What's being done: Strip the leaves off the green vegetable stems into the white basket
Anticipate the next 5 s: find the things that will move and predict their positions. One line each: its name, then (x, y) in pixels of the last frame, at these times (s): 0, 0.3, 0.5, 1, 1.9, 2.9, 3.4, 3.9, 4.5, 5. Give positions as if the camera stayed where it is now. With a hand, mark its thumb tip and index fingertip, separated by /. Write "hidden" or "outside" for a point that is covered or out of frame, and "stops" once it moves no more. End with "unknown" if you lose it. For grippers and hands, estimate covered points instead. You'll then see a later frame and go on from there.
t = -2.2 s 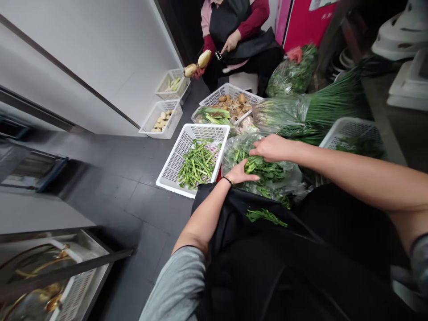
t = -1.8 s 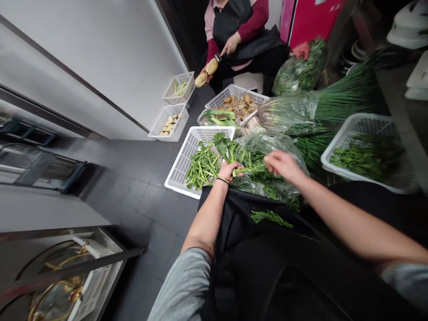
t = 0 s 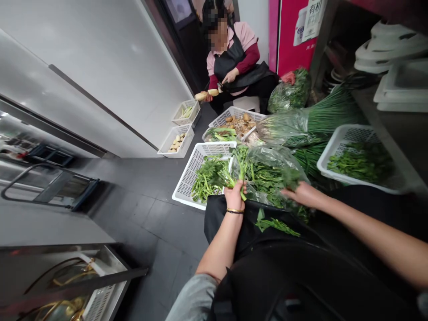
bunch of leafy green stems: (236, 174) (248, 180) (244, 175) (250, 175) (246, 173) (248, 179) (253, 178) (249, 180) (257, 180) (253, 178)
right hand: (277, 194)/(287, 199) (259, 176)/(268, 180) (257, 172)/(254, 177) (260, 172)/(267, 181) (276, 201)/(279, 198) (261, 180)/(264, 182) (263, 172)/(264, 174) (260, 163)/(266, 165) (276, 165)/(270, 162) (273, 173)/(274, 176)

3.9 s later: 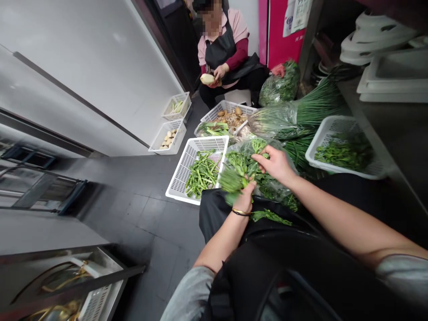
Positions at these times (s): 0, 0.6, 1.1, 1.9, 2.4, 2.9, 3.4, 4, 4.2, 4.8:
bunch of leafy green stems: (241, 174) (249, 173) (245, 172) (233, 164) (236, 163) (240, 167) (238, 168) (236, 170) (238, 169) (242, 166)
right hand: (251, 156)/(257, 158) (266, 158)/(260, 155) (264, 165)/(264, 169) (245, 170)/(248, 174) (252, 190)/(258, 193) (253, 184)/(256, 187) (248, 182)/(254, 185) (249, 187)/(253, 191) (250, 170)/(250, 169) (257, 173)/(261, 175)

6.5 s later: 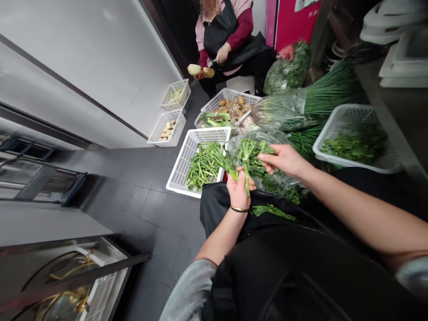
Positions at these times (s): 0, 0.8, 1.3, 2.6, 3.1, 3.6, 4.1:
bunch of leafy green stems: (241, 164) (180, 157) (246, 152) (248, 164) (245, 164) (256, 177) (256, 180)
left hand: (243, 172)/(242, 169) (195, 160)/(192, 162) (246, 165)/(245, 171) (248, 168)/(251, 169) (246, 172)/(253, 173) (258, 173)/(260, 178) (259, 174)/(254, 173)
right hand: (257, 155)/(264, 160) (317, 149)/(340, 144) (252, 178)/(256, 183) (262, 171)/(274, 182) (280, 186)/(288, 190) (259, 173)/(264, 179) unknown

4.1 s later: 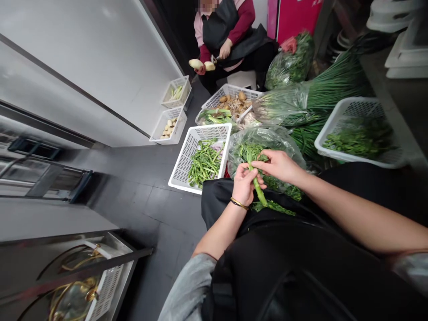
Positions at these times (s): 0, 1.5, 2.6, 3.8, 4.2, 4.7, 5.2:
bunch of leafy green stems: (254, 175) (233, 157) hidden hidden hidden hidden hidden
left hand: (257, 169)/(252, 168) (234, 156)/(229, 156) (229, 154)/(230, 152) (251, 171)/(249, 170) (252, 169)/(249, 168) (247, 168)/(246, 166) (246, 139)/(252, 142)

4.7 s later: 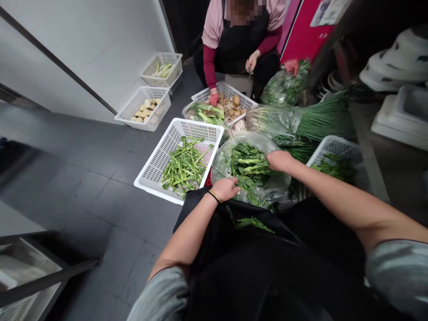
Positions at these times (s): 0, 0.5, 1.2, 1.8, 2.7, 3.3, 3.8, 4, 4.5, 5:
bunch of leafy green stems: (252, 163) (250, 164) (256, 178) (245, 196) (247, 194) (249, 197) (245, 199) (249, 204) (256, 210) (193, 189)
left hand: (240, 189)/(238, 185) (249, 157)/(251, 161) (259, 193)/(260, 187) (257, 212)/(252, 205) (258, 215)/(252, 206) (265, 223)/(254, 203) (259, 244)/(253, 219) (264, 242)/(255, 216) (262, 242)/(260, 220) (200, 205)/(207, 188)
right hand: (272, 165)/(269, 163) (256, 146)/(255, 146) (268, 174)/(269, 179) (269, 176)/(269, 170) (278, 204)/(283, 204) (273, 209)/(269, 204) (281, 204)/(281, 202) (283, 192)/(288, 202) (299, 207)/(278, 200) (275, 224)/(276, 217)

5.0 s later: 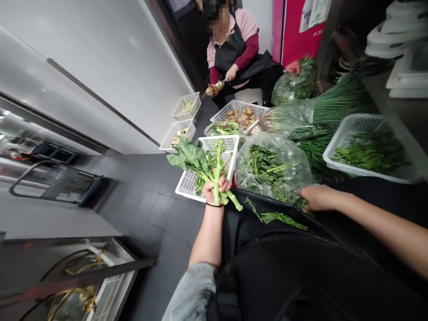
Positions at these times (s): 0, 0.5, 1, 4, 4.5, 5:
bunch of leafy green stems: (208, 171) (225, 176) (198, 155) (243, 177) (256, 182) (260, 187)
left hand: (214, 179)/(218, 171) (234, 186)/(237, 182) (208, 164)/(205, 163) (259, 183)/(253, 179) (273, 189)/(267, 187) (264, 186)/(263, 185)
right hand: (293, 203)/(293, 198) (255, 193)/(262, 198) (307, 207)/(303, 203) (295, 201)/(309, 203) (272, 178)/(278, 184) (279, 179)/(288, 184)

